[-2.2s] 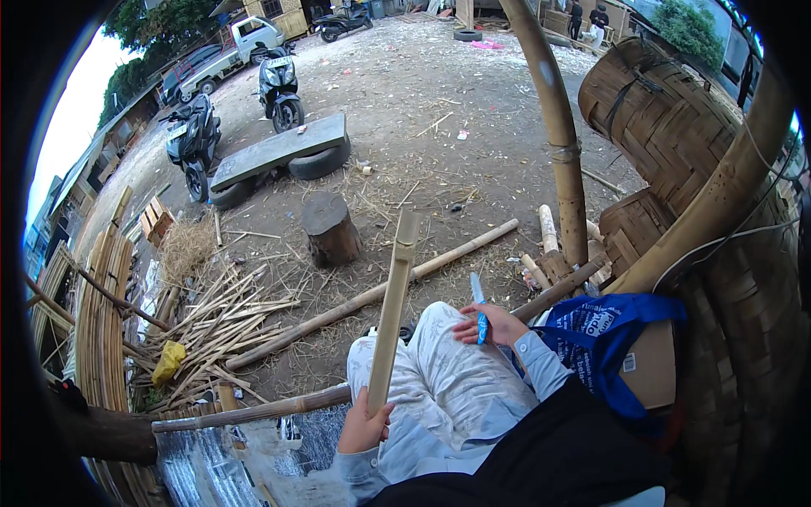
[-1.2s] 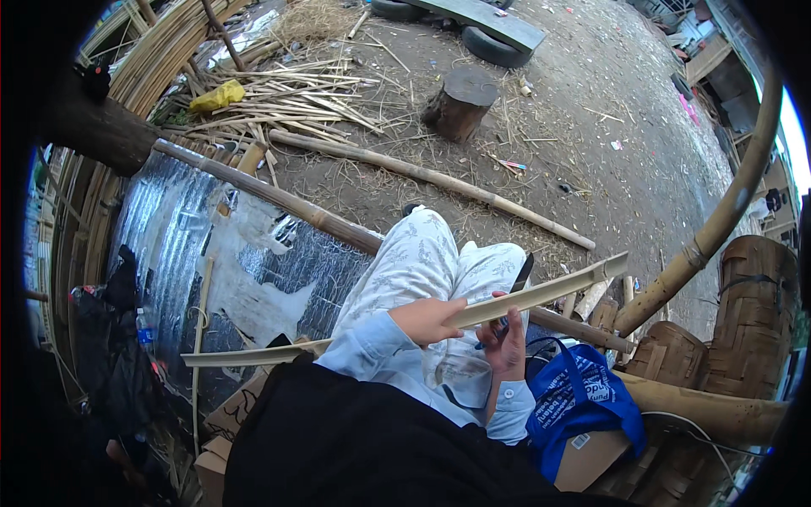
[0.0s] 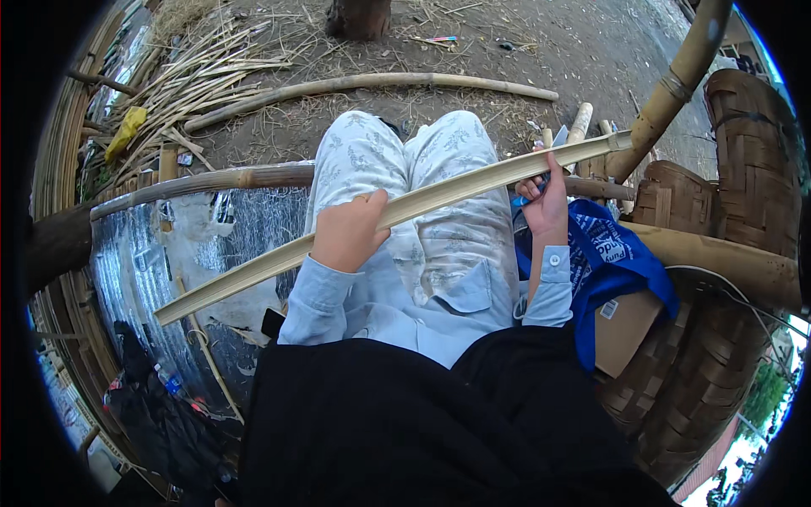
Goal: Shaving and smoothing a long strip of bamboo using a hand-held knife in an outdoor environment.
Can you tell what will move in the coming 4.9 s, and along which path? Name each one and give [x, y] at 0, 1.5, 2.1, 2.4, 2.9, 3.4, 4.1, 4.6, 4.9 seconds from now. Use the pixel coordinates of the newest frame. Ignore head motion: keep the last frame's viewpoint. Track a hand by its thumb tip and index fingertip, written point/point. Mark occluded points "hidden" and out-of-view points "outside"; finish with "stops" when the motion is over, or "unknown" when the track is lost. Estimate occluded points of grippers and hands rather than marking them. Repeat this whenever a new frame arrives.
long split bamboo strip: [395, 210] [427, 201] [427, 195] [427, 194] [432, 197] [417, 187] [423, 202] [431, 190] [367, 179]
blue-handled knife: [547, 165] [546, 156] [534, 169] [522, 162] [558, 159] [549, 151] [526, 164] [605, 157] [583, 173]
left hand: [391, 235]/[379, 210] [414, 218]/[392, 213] [411, 212]/[389, 212] [411, 213]/[387, 212] [419, 211]/[395, 210] [408, 203]/[384, 203] [419, 212]/[399, 211] [382, 223]/[360, 216] [305, 230]/[283, 224]
right hand: [553, 153]/[543, 169] [540, 166]/[548, 179] [540, 162]/[546, 174] [537, 161]/[545, 174] [553, 151]/[554, 167] [549, 146]/[547, 163] [527, 159]/[528, 170] [600, 153]/[597, 168] [591, 166]/[574, 171]

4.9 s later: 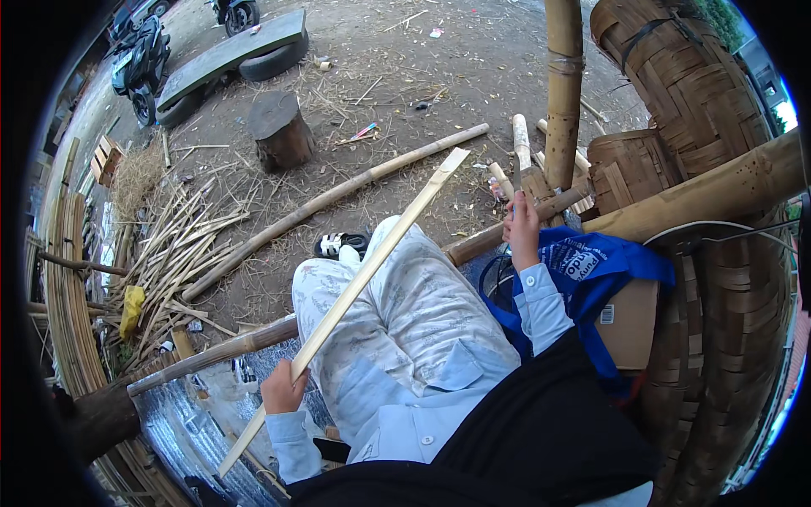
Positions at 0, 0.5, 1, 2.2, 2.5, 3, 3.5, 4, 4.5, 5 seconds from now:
long split bamboo strip: [340, 308] [344, 306] [359, 296] [383, 341] stops
blue-handled knife: [517, 203] [485, 233] [501, 233] [479, 243] [481, 237] [479, 222] [472, 232] [470, 240] [471, 249] [479, 222]
left hand: [310, 370]/[292, 371] [359, 329]/[326, 299] [398, 281]/[375, 262] [428, 305]/[415, 291] [427, 307]/[415, 293] [431, 299]/[417, 285] [429, 303]/[415, 290] stops
right hand: [520, 192]/[509, 205] [491, 217]/[474, 228] [508, 237]/[493, 255] [474, 242]/[488, 251] [475, 236]/[491, 242] [473, 225]/[489, 224] [473, 232]/[489, 233] [472, 242]/[489, 242] stops

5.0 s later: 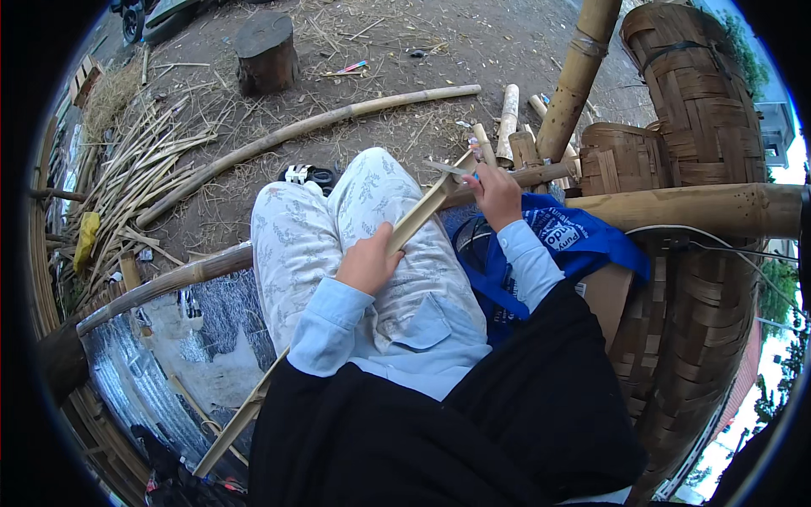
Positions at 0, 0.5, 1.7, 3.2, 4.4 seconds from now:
long split bamboo strip: [345, 290] [349, 290] [346, 288] [357, 265] [357, 265]
blue-handled knife: [466, 175] [474, 166] [466, 163] [443, 177] [438, 166]
right hand: [454, 190]/[471, 192] [466, 171]/[484, 175] [463, 172]/[477, 170] [445, 179]/[440, 185] [429, 164]/[448, 177]

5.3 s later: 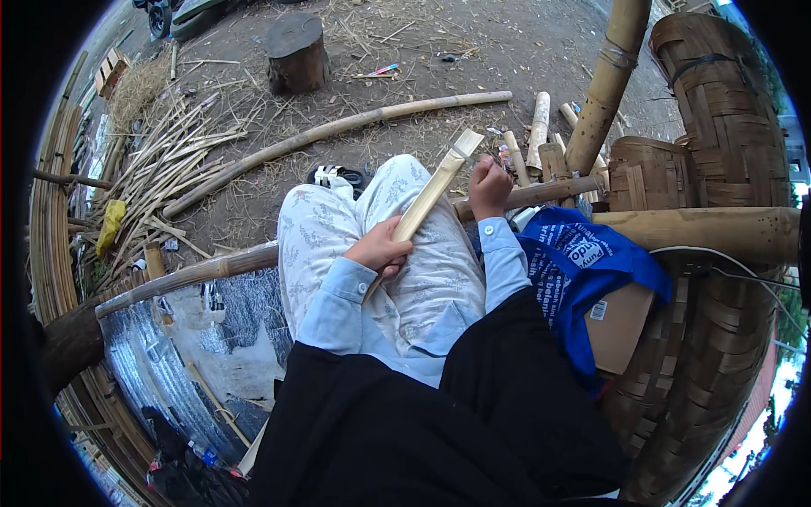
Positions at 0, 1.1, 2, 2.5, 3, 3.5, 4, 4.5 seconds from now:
blue-handled knife: [474, 160] [470, 136] [462, 158] [480, 171] [482, 165] [483, 150] stops
right hand: [483, 157]/[477, 163] [479, 131]/[478, 143] [470, 157]/[469, 164] [487, 164]/[488, 174] [496, 158]/[494, 163] [493, 149]/[491, 158] stops

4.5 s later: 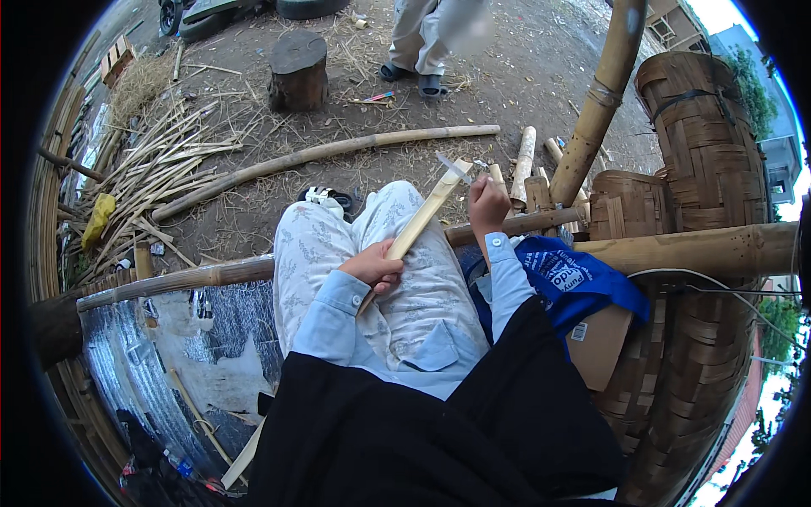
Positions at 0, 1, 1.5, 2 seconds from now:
blue-handled knife: [468, 180] [492, 199] [470, 207] [466, 211]
right hand: [480, 179]/[479, 188] [495, 201]/[487, 214] [479, 203]/[478, 214] [472, 207]/[471, 213]

